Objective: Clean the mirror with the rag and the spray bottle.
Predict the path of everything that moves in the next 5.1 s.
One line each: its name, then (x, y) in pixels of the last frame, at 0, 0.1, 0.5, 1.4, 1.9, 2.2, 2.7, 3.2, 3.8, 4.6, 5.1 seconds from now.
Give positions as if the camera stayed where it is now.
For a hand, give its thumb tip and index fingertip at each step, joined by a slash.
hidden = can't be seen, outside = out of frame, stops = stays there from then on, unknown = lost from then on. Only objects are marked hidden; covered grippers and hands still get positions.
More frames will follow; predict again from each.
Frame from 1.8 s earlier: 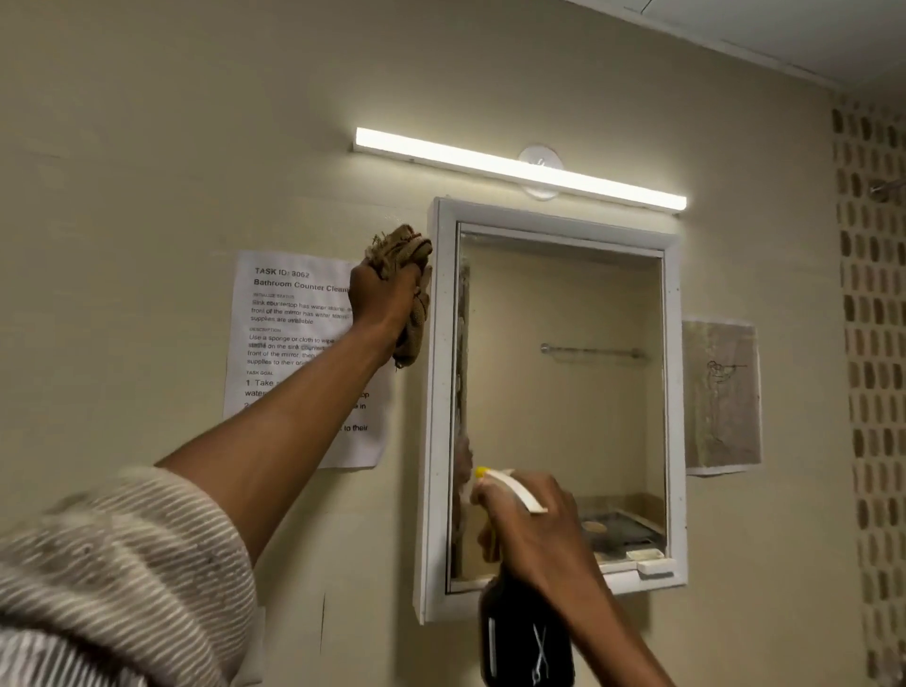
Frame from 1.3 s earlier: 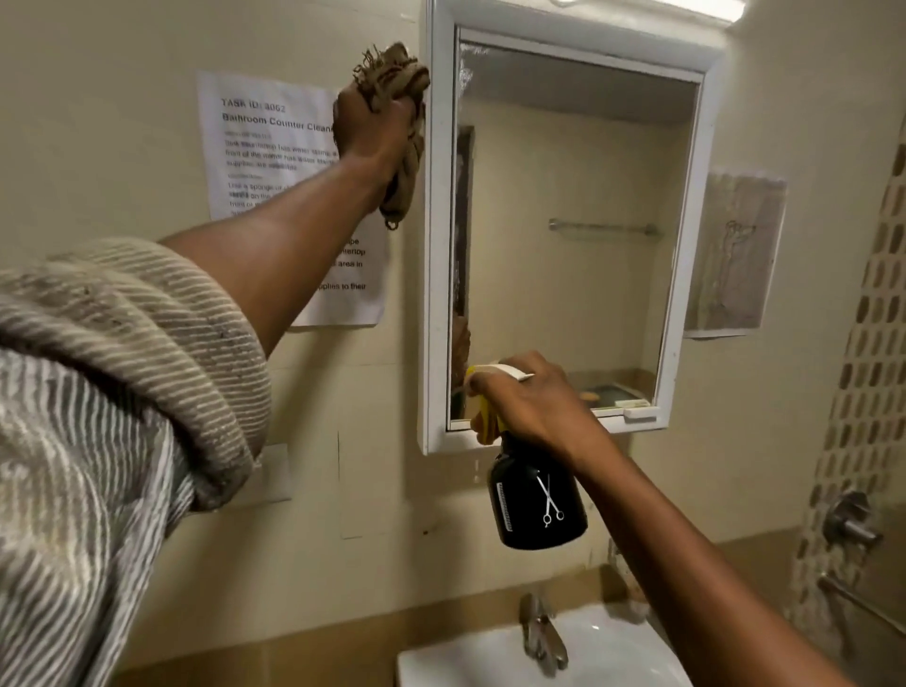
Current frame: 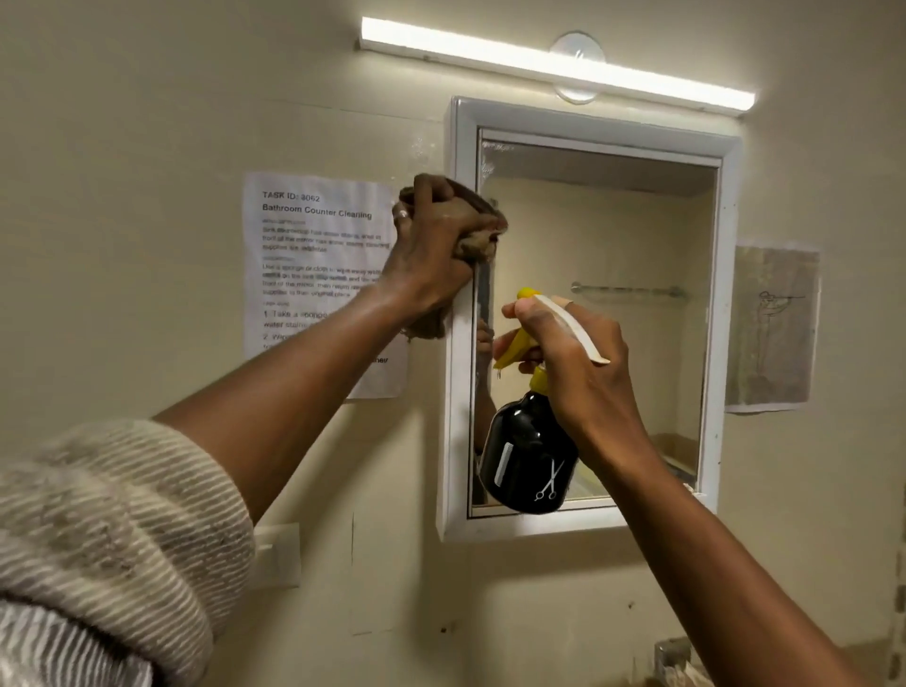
brown rag: (460, 244) (465, 291) (471, 435) (398, 521) (444, 87) (507, 92) (599, 118) (634, 144) (710, 164) (762, 344) (738, 156)
black spray bottle with yellow trigger: (531, 436) (533, 433) (542, 458) (584, 502) (569, 293) (619, 285) (746, 292) (828, 292) outside outside outside
left hand: (466, 267)/(488, 226) (475, 308)/(490, 272) (467, 450)/(490, 414) (389, 487)/(397, 479) (432, 126)/(444, 62) (498, 116)/(511, 77) (593, 138)/(599, 109) (703, 146)/(702, 133) (779, 193)/(773, 184) (764, 309)/(776, 306) (753, 106)/(754, 96)
right hand: (533, 297)/(505, 320) (540, 295)/(508, 317) (549, 327)/(519, 343) (568, 345)/(543, 368) (569, 141)/(548, 192) (633, 145)/(610, 181) (759, 169)/(735, 197) (841, 160)/(805, 193) outside/(897, 182) outside/(893, 230) (841, 393)/(821, 421)

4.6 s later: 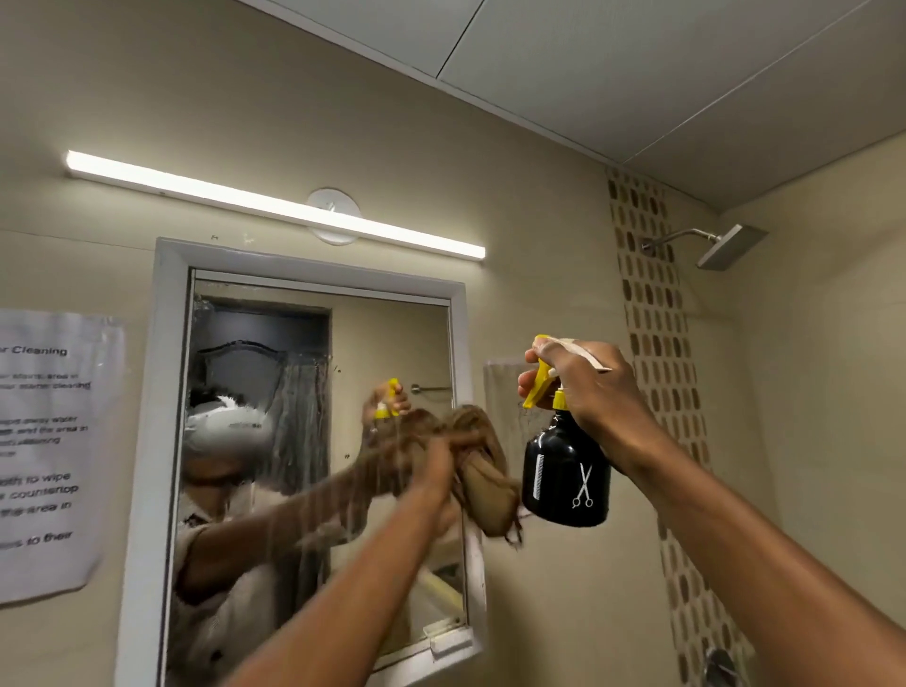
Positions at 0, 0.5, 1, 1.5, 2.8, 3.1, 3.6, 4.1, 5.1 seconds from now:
brown rag: (478, 467) (425, 308) (453, 351) (480, 391) (379, 676) outside outside outside outside
black spray bottle with yellow trigger: (566, 460) (580, 635) outside (583, 593) outside outside outside outside outside
left hand: (477, 434)/(484, 431) (428, 270)/(422, 264) (462, 312)/(471, 302) (473, 404)/(482, 384) outside outside outside outside outside
right hand: (540, 346)/(525, 373) (527, 514)/(519, 543) (533, 590)/(532, 627) (536, 483)/(533, 515) (553, 591)/(546, 629) (483, 669)/outside outside outside outside

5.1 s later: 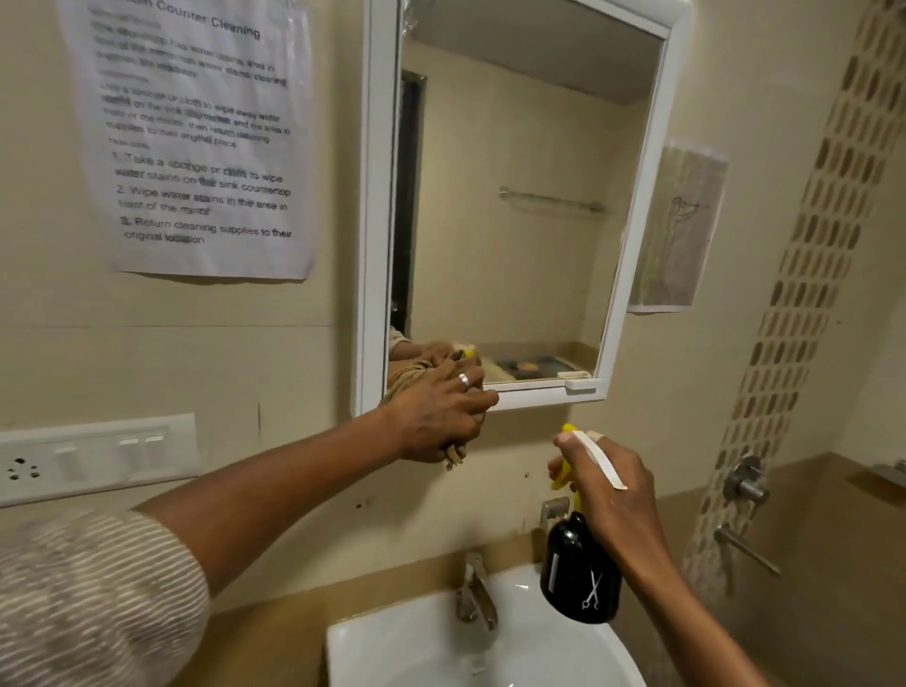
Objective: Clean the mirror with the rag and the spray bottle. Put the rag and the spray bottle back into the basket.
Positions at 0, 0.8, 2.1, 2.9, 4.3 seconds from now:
brown rag: (422, 380) (103, 517) (424, 380) outside outside
black spray bottle with yellow trigger: (579, 555) (441, 553) (626, 511) outside outside
left hand: (447, 437)/(460, 426) (167, 467)/(164, 472) (460, 423)/(475, 405) outside outside
right hand: (567, 433)/(556, 474) (415, 417)/(408, 461) (615, 381)/(590, 415) (162, 677)/outside outside

